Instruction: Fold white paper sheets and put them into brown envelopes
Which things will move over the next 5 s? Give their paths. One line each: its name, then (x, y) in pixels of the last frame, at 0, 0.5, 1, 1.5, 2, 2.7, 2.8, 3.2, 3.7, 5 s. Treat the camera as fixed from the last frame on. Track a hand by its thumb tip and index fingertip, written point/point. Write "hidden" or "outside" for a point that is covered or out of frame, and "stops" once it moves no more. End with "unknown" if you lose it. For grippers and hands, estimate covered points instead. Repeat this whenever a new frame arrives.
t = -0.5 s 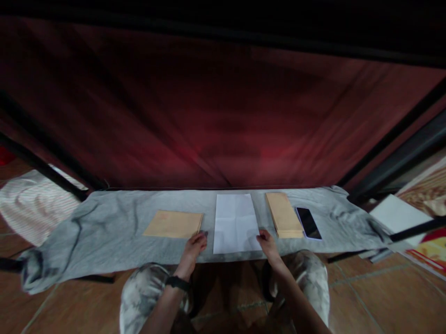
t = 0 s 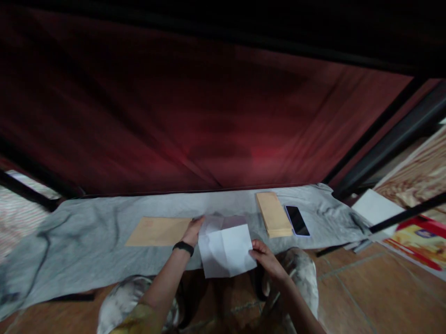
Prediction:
white paper sheet: (226, 244) (230, 212) (231, 211) (229, 234) (227, 225) (226, 229) (227, 229) (227, 219) (226, 214) (225, 211)
left hand: (211, 218)/(211, 220) (214, 197)/(210, 195) (206, 228)/(212, 226) (198, 255)/(214, 250) (237, 243)/(239, 231) (208, 265)/(209, 246) (207, 260)/(209, 248) (209, 231)/(205, 236) (208, 219)/(208, 222) (208, 210)/(206, 208)
right hand: (249, 252)/(249, 252) (255, 217)/(251, 213) (252, 229)/(248, 218) (251, 258)/(241, 244) (250, 251)/(240, 237) (248, 253)/(240, 242) (247, 249)/(241, 242) (247, 228)/(245, 231) (244, 216)/(244, 218) (241, 205)/(242, 205)

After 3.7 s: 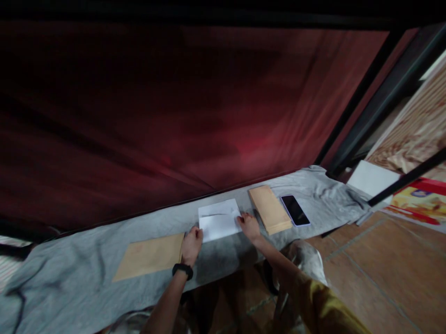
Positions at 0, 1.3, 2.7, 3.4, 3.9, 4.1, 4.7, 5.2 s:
white paper sheet: (220, 221) (218, 217) (218, 215) (220, 216) (227, 213) (228, 225) (229, 233) (232, 237)
left hand: (201, 231)/(202, 234) (200, 221)/(198, 219) (213, 225)/(205, 217) (210, 231)/(202, 221) (203, 233)/(201, 226) (217, 242)/(216, 236) (218, 258)/(219, 247) (223, 258)/(221, 250)
right hand: (239, 218)/(240, 220) (235, 206)/(237, 206) (228, 213)/(230, 204) unknown

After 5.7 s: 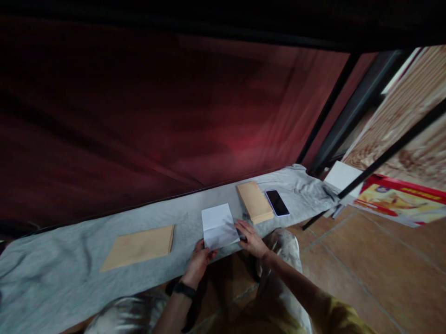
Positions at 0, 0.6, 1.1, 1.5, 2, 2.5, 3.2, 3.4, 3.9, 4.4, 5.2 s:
white paper sheet: (220, 227) (218, 223) (216, 220) stops
left hand: (212, 247)/(209, 240) (205, 250)/(209, 244) (203, 231)/(204, 234) (204, 231)/(206, 223) (219, 231)/(220, 222) (218, 223)/(219, 215) (219, 222)/(218, 212) (216, 225)/(220, 215) (215, 224)/(213, 212) (207, 231)/(203, 219) (221, 242)/(217, 228)
right hand: (240, 243)/(234, 228) (232, 235)/(231, 234) (230, 221)/(231, 221) (229, 220)/(231, 220) (228, 217)/(229, 217) (226, 211)/(229, 212) (225, 210)/(227, 208) (214, 219)/(212, 211) (216, 220)/(217, 210) (218, 220)/(218, 210) (215, 228)/(213, 218)

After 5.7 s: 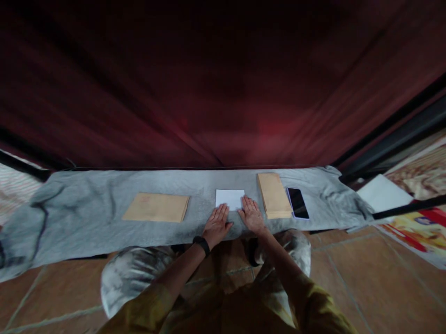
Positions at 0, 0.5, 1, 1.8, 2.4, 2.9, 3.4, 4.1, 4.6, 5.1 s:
white paper sheet: (230, 199) (231, 198) (231, 200) (228, 206) (227, 207) (226, 205) (225, 208) stops
left hand: (231, 224)/(229, 209) (226, 218)/(225, 205) (222, 201)/(218, 192) (217, 208)/(217, 207) (216, 212)/(216, 211) (225, 212)/(222, 202) (219, 213)/(216, 201) (219, 214)/(217, 201) (221, 214)/(219, 201) (218, 232)/(216, 216)
right hand: (240, 211)/(243, 199) (232, 216)/(231, 206) (233, 213)/(230, 204) (224, 206)/(221, 198) (223, 211)/(223, 204) (224, 215)/(223, 203) (231, 210)/(235, 200) (223, 212)/(222, 202) (227, 210)/(230, 199) (226, 210)/(229, 198)

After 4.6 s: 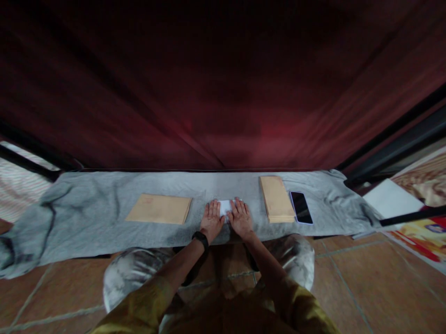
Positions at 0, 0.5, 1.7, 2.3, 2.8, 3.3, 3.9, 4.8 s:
left hand: (223, 217)/(220, 203) (219, 235)/(218, 219) (216, 235)/(217, 219) (220, 231)/(220, 215) (222, 219)/(219, 205) (217, 206)/(220, 203) (213, 194)/(217, 199) unknown
right hand: (229, 213)/(231, 202) (228, 213)/(231, 201) (240, 214)/(246, 202) (222, 230)/(226, 215) (222, 230)/(225, 216) (224, 230)/(226, 216) (234, 215)/(231, 207) (235, 219)/(231, 210)

